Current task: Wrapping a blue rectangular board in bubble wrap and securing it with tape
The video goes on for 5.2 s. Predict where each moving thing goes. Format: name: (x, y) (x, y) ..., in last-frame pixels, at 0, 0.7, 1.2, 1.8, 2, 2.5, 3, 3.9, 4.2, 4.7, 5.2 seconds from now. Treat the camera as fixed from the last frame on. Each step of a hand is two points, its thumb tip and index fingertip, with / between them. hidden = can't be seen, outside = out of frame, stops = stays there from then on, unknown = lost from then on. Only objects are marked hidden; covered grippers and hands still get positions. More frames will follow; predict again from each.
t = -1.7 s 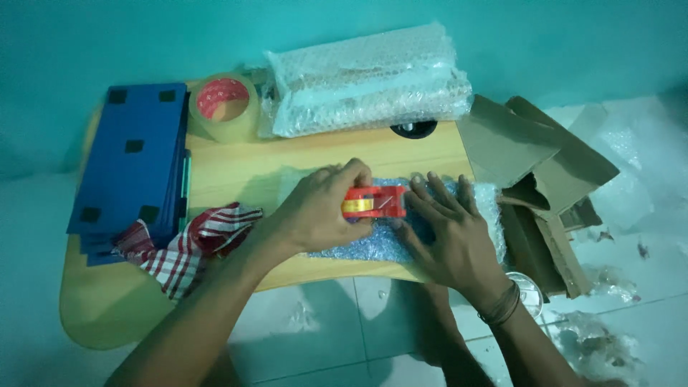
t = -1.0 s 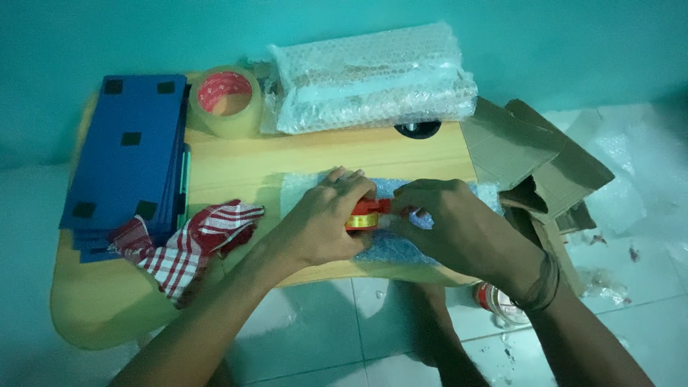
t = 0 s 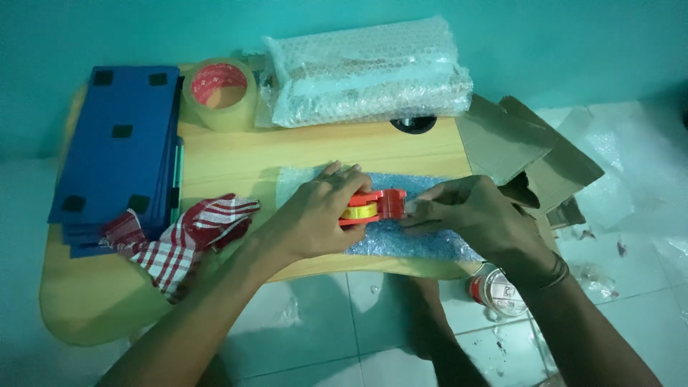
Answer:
red tape dispenser: (372, 207) (372, 209) (371, 209) (370, 207) (373, 211) (367, 198) (258, 166) (244, 170) stops
strip of clear tape: hidden hidden hidden hidden hidden (417, 191) (396, 196) (367, 192) (363, 194) (338, 175) (334, 180)
left hand: (362, 223)/(369, 189) (363, 223)/(371, 190) (358, 223)/(367, 191) (358, 219)/(366, 190) (357, 225)/(371, 189) (356, 217)/(364, 180) (254, 191)/(242, 150) (359, 199)/(354, 199) (342, 188)/(336, 208) (327, 173)/(330, 187) (321, 182)/(326, 199)
right hand: (415, 213)/(410, 212) (430, 197)/(422, 203) (416, 207)/(428, 210) (420, 203)/(427, 202) (424, 193)/(426, 192) (438, 201)/(441, 173) (421, 204)/(430, 163) (378, 204)/(372, 184) (378, 196)/(388, 195) (350, 176)/(355, 168) (351, 169)/(359, 175)

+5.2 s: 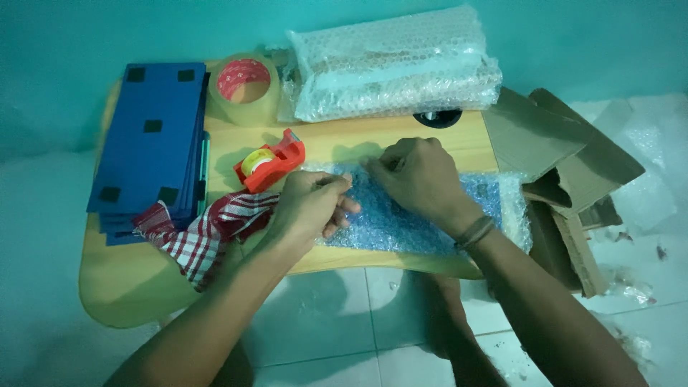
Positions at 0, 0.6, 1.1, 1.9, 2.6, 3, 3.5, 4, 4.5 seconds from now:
red tape dispenser: (270, 162) (270, 162) (270, 162) (270, 162) (270, 162) (270, 162) (271, 149) (350, 199) (349, 211)
left hand: (344, 174)/(348, 191) (341, 178)/(349, 195) (337, 187)/(338, 199) (321, 198)/(346, 195) (315, 210)/(352, 186) (269, 162)/(251, 110) (255, 179)/(247, 123) (315, 223)/(341, 184) (306, 225)/(345, 182)
right hand: (374, 162)/(382, 168) (356, 163)/(379, 167) (356, 165)/(380, 175) (359, 166)/(384, 174) (384, 152)/(391, 164) (442, 178)/(456, 178) (447, 178)/(454, 166) (366, 231)/(382, 228) (412, 233)/(423, 245)

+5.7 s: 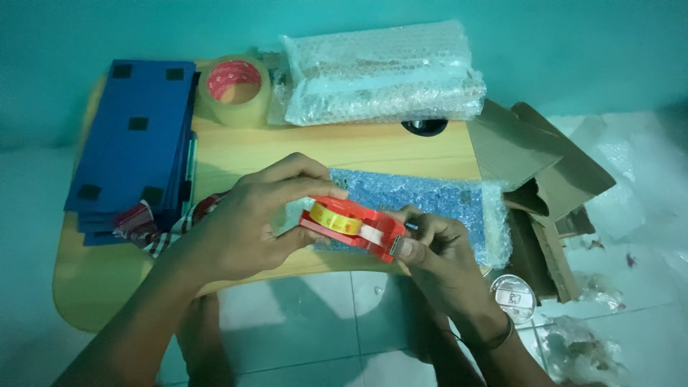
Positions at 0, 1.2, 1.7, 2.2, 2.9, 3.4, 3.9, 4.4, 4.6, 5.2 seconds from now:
red tape dispenser: (353, 226) (244, 154) (242, 161) stops
strip of clear tape: hidden (448, 233) (452, 242) (491, 165) hidden hidden hidden hidden hidden hidden
left hand: (306, 231)/(342, 195) (243, 187)/(215, 132) (458, 241)/(444, 217) (488, 172)/(475, 176) (431, 237)/(418, 198) (435, 246)/(420, 201) (439, 255)/(432, 203) (430, 218)/(444, 198) (425, 215)/(430, 201) (421, 203)/(417, 199)
right hand: (402, 249)/(425, 259) (449, 245)/(447, 229) (445, 266)/(443, 259) (533, 226)/(530, 192) (432, 246)/(434, 198) (446, 245)/(438, 184) (427, 233)/(424, 191) (421, 227)/(428, 194) (417, 229)/(427, 194) (417, 226)/(427, 188)

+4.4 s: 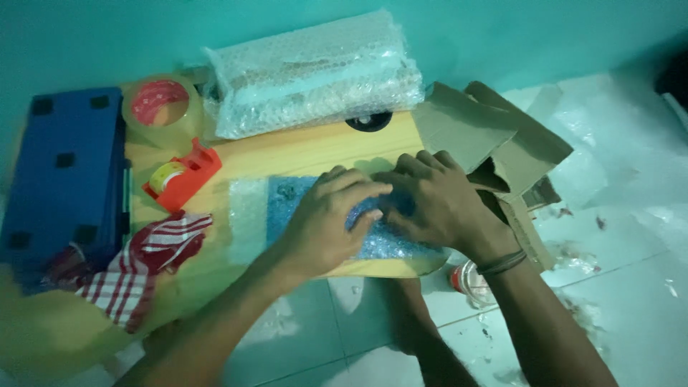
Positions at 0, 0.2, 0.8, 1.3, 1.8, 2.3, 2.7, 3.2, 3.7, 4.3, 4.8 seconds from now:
left hand: (381, 208)/(394, 186) (381, 205)/(385, 191) (378, 194)/(375, 190) (377, 194)/(375, 192) (379, 194)/(376, 195) (365, 228)/(375, 208) (385, 216)/(380, 209) (376, 232)/(387, 198) (381, 213)/(386, 186) (351, 232)/(356, 191) (315, 230)/(312, 187)
right hand: (380, 217)/(386, 183) (376, 220)/(385, 182) (376, 217)/(386, 176) (381, 214)/(390, 171) (392, 215)/(386, 169) (392, 216)/(384, 176) (390, 218)/(383, 178) (389, 218)/(383, 180) (390, 213)/(387, 179) (425, 195)/(430, 158) (456, 214)/(453, 213)

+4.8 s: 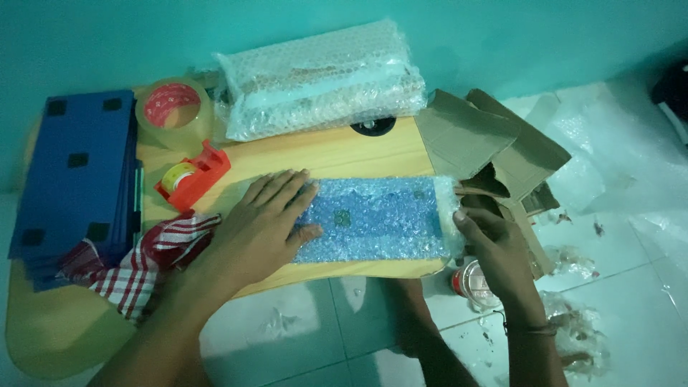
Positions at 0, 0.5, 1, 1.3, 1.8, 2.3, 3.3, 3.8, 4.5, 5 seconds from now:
red tape dispenser: (192, 176) (202, 178) (213, 161) (319, 241) (345, 248) (332, 246) (336, 255) (286, 219) (179, 173) (179, 178)
strip of clear tape: hidden hidden hidden hidden hidden hidden hidden (384, 258) (397, 267) (449, 202)
left hand: (321, 230)/(318, 189) (226, 198)/(194, 145) (207, 187)/(191, 143) (278, 247)/(301, 223) (320, 254)/(340, 234) (309, 251)/(328, 226) (297, 244)/(333, 229) (264, 223)/(280, 193) (180, 206)/(158, 161) (391, 222)/(391, 197)
right hand: (460, 217)/(457, 216) (474, 217)/(482, 205) (359, 386)/(357, 371) (365, 284)/(367, 250) (352, 280)/(362, 258) (370, 280)/(382, 291) (374, 284)/(397, 291) (417, 288)/(418, 288) (391, 281)/(392, 257) (449, 213)/(491, 179)

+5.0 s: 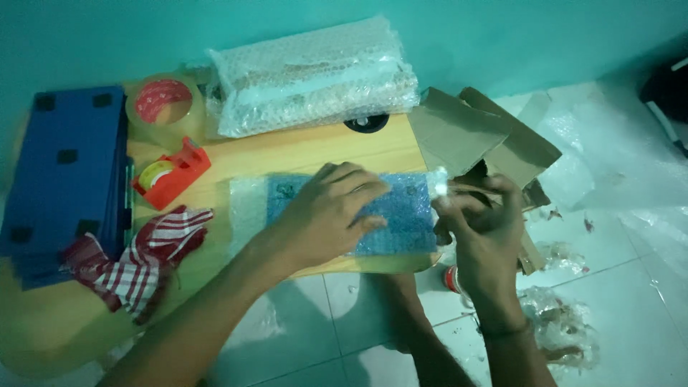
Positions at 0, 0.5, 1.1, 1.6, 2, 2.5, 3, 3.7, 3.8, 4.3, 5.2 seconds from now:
bubble-wrapped blue board: (349, 215) (349, 215) (349, 215) (349, 215) (349, 215) (349, 215) (349, 215) (349, 215) (349, 215) (349, 215) (316, 216)
strip of clear tape: (442, 197) (417, 187) (414, 187) (414, 190) hidden hidden hidden hidden hidden hidden hidden
left hand: (385, 217)/(385, 192) (404, 215)/(397, 192) (406, 213)/(400, 191) (405, 215)/(398, 194) (402, 213)/(399, 187) (402, 214)/(414, 181) (400, 212)/(413, 179) (399, 213)/(410, 183) (400, 212)/(410, 182) (376, 188)/(384, 158) (280, 282)/(292, 287)
right hand: (442, 207)/(482, 173) (427, 183)/(452, 171) (426, 187)/(449, 164) (429, 187)/(453, 163) (426, 185)/(458, 161) (430, 187)/(458, 169) (430, 188)/(460, 173) (431, 181)/(454, 168) (428, 190)/(454, 170) (427, 200)/(456, 199) (258, 195)/(255, 173)

